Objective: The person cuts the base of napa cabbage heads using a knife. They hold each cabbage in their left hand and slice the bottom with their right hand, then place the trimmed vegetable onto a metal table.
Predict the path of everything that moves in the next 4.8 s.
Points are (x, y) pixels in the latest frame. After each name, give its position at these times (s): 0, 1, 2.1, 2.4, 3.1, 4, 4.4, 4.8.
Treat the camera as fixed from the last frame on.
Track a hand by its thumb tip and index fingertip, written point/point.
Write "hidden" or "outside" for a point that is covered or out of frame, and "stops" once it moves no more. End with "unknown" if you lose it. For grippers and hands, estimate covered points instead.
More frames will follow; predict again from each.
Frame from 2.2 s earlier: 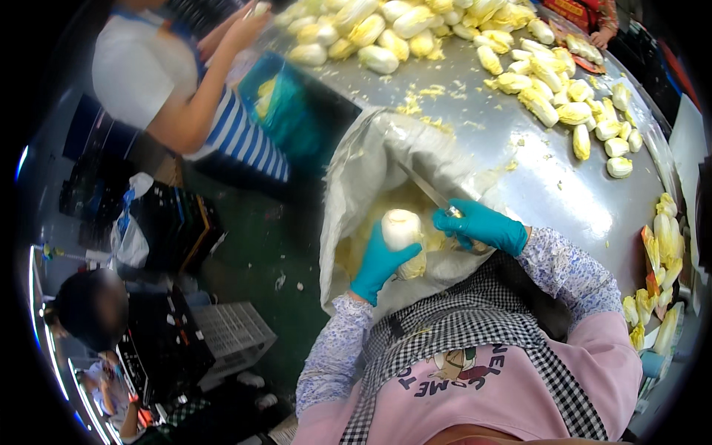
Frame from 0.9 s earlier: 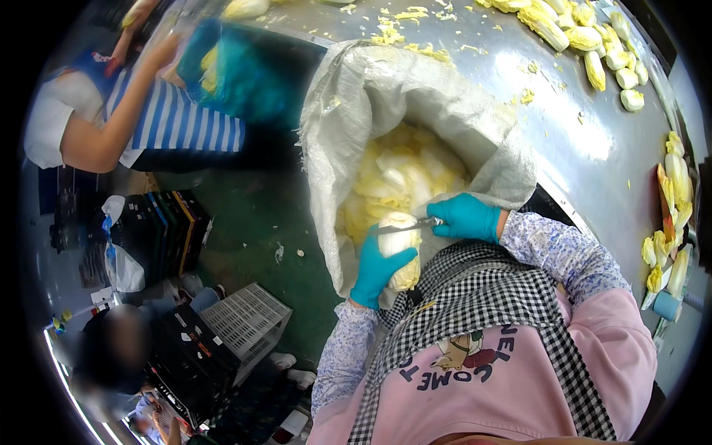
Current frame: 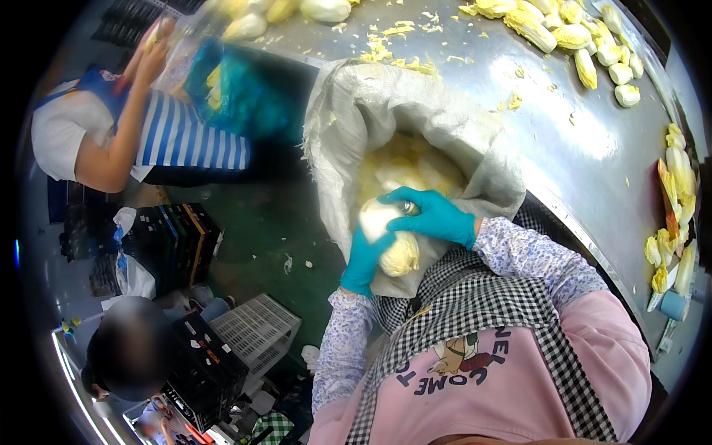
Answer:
kitchen knife: (403, 205) (423, 155) (398, 195) (389, 193) (395, 178) (397, 196) stops
pale yellow napa cabbage: (389, 236) (413, 193) (385, 226) (394, 224) (398, 214) (379, 227) (382, 225) (392, 222)
left hand: (391, 233)/(379, 206) (381, 196)/(356, 180) (363, 219)/(373, 206) (384, 218)/(372, 206) (398, 211)/(388, 200) (368, 226)/(374, 214) (375, 223)/(376, 211) (397, 227)/(374, 205)
right hand: (393, 228)/(382, 201) (415, 189)/(414, 177) (396, 217)/(393, 180) (401, 224)/(388, 196) (406, 211)/(398, 185) (399, 207)/(398, 189) (398, 219)/(391, 197) (403, 223)/(388, 191)

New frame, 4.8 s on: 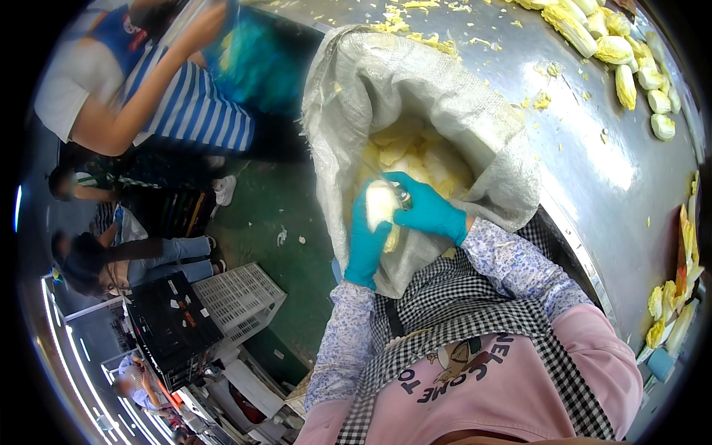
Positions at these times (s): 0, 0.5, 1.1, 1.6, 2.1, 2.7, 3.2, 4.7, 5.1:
kitchen knife: (389, 184) (388, 168) (388, 188) (388, 188) (383, 167) (389, 195) (404, 149) (392, 168) (385, 197)
pale yellow napa cabbage: (383, 212) (380, 214) (379, 212) (384, 219) (372, 213) (375, 221) (370, 229) (368, 223) (374, 224)
left hand: (386, 219)/(367, 190) (363, 212)/(373, 200) (371, 213)/(367, 196) (367, 215)/(374, 204) (352, 212)/(369, 200) (361, 224)/(371, 206) (359, 225)/(381, 207) (344, 220)/(365, 205) (358, 220)/(375, 207)
right hand: (394, 216)/(383, 178) (395, 201)/(389, 175) (387, 217)/(379, 174) (390, 216)/(381, 183) (393, 203)/(385, 178) (385, 219)/(376, 176) (402, 174)/(397, 154) (398, 193)/(398, 165) (380, 225)/(375, 195)

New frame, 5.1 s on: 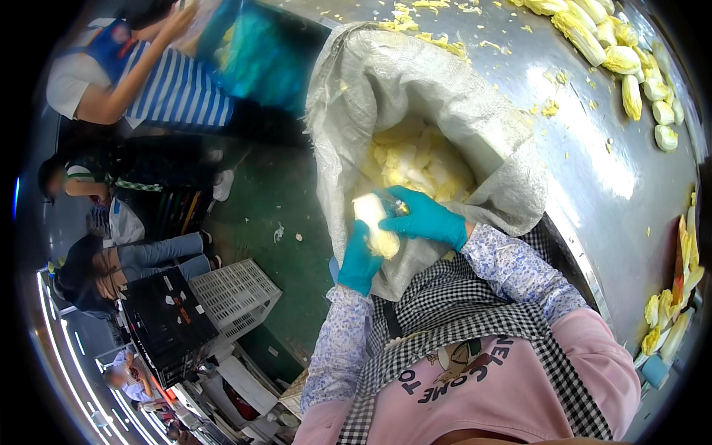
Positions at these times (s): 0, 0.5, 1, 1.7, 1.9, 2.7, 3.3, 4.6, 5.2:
kitchen knife: (388, 198) (391, 203) (402, 171) (402, 173) (389, 217) outside outside (384, 269) (390, 258)
pale yellow napa cabbage: (376, 225) (381, 228) (359, 214) (360, 217) (385, 203) hidden hidden hidden hidden
pale yellow napa cabbage: hidden hidden hidden outside outside outside outside (392, 262) (389, 268)
left hand: (359, 220)/(376, 207) (378, 221)/(375, 206) (338, 208)/(358, 192) (377, 225)/(353, 190) (368, 204)/(387, 183) (394, 196)/(399, 188) (395, 193)/(376, 168) (404, 287)/(393, 240) (400, 285)/(389, 244)
right hand: (382, 226)/(378, 195) (388, 227)/(389, 205) (400, 190)/(409, 189) (398, 214)/(398, 204) (393, 254)/(403, 191) outside outside (437, 274)/(433, 249) (432, 263)/(433, 244)

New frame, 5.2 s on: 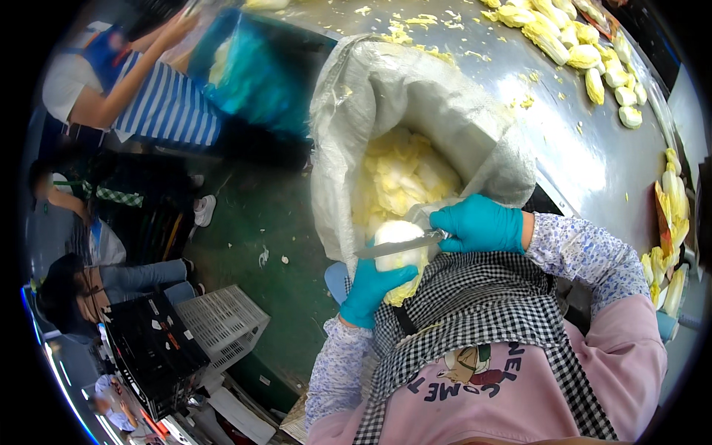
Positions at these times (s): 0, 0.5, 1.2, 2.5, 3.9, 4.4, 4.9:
kitchen knife: (400, 246) (425, 178) (414, 140) (407, 182) (407, 195) (407, 187) (397, 168)
pale yellow napa cabbage: (399, 258) (389, 237) (396, 198) (388, 209) (383, 217) (390, 212) (383, 219)
left hand: (414, 270)/(396, 236) (405, 251)/(390, 211) (374, 185)/(380, 177) (366, 207)/(377, 195) (356, 220)/(384, 208) (394, 217)/(374, 197) (366, 219)/(376, 206)
right hand: (441, 245)/(439, 229) (434, 215)/(432, 201) (408, 173)/(396, 164) (404, 202)/(392, 168) (399, 210)/(386, 190) (402, 210)/(387, 175) (405, 202)/(389, 178)

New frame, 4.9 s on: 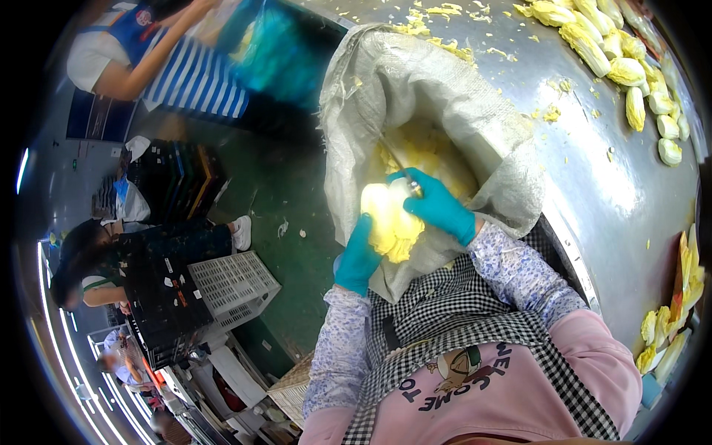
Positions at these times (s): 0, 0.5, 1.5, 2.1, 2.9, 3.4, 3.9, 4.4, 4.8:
kitchen knife: (400, 167) (403, 191) (394, 194) (399, 156) (386, 185) (394, 206) (404, 169) (372, 221) (399, 131)
pale yellow napa cabbage: (382, 217) (386, 212) (387, 219) (371, 220) (376, 238) (381, 234) (366, 229) (358, 226) (338, 277)
left hand: (363, 214)/(379, 201) (367, 210)/(380, 196) (380, 212)/(377, 199) (353, 211)/(369, 195) (362, 224)/(379, 216) (389, 229)/(384, 209) (355, 233)/(360, 190) (346, 221)/(354, 196) (305, 274)/(353, 237)
right hand: (404, 204)/(392, 177) (395, 214)/(392, 171) (399, 215)/(388, 181) (410, 181)/(407, 156) (398, 218)/(399, 209) (390, 212)/(386, 195) (400, 212)/(397, 192) (383, 247)/(382, 217) (412, 191)/(413, 180)

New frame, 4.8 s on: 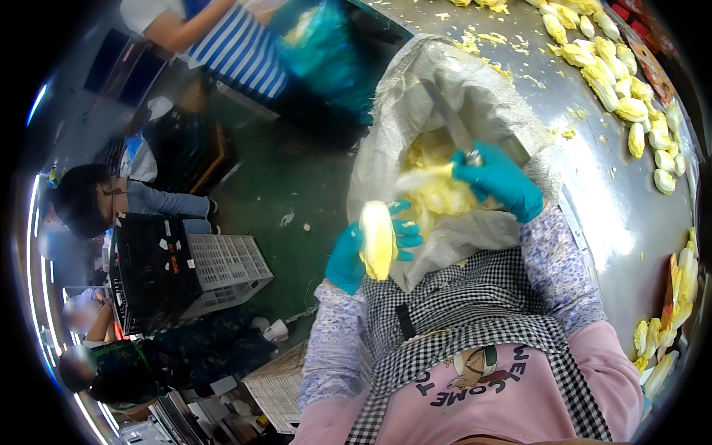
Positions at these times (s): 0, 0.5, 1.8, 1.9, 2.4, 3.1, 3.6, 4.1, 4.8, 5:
kitchen knife: (452, 122) (470, 148) (500, 168) (477, 186) (655, 81) (605, 66) (555, 60) (463, 169) (419, 252) (430, 252)
pale yellow napa cabbage: (377, 239) (386, 206) (436, 181) (453, 180) hidden hidden hidden hidden hidden hidden
large napa cabbage: hidden hidden hidden hidden hidden outside (501, 70) (417, 217) (416, 259) (424, 260)
left hand: (350, 228)/(394, 207) (405, 220)/(384, 179) (428, 163)/(436, 144) (430, 155)/(444, 135) (431, 164)/(451, 158) (423, 172)/(433, 170) (444, 114)/(483, 118) (428, 222)/(421, 188) (422, 268)/(422, 234) (432, 270)/(430, 238)
right hand: (455, 172)/(455, 166) (449, 192)/(442, 196) (474, 174)/(469, 169) (456, 201)/(460, 168) (632, 75)/(619, 67) outside (527, 86)/(521, 77) (485, 212)/(485, 194) (457, 265)/(458, 240) (462, 265)/(465, 247)

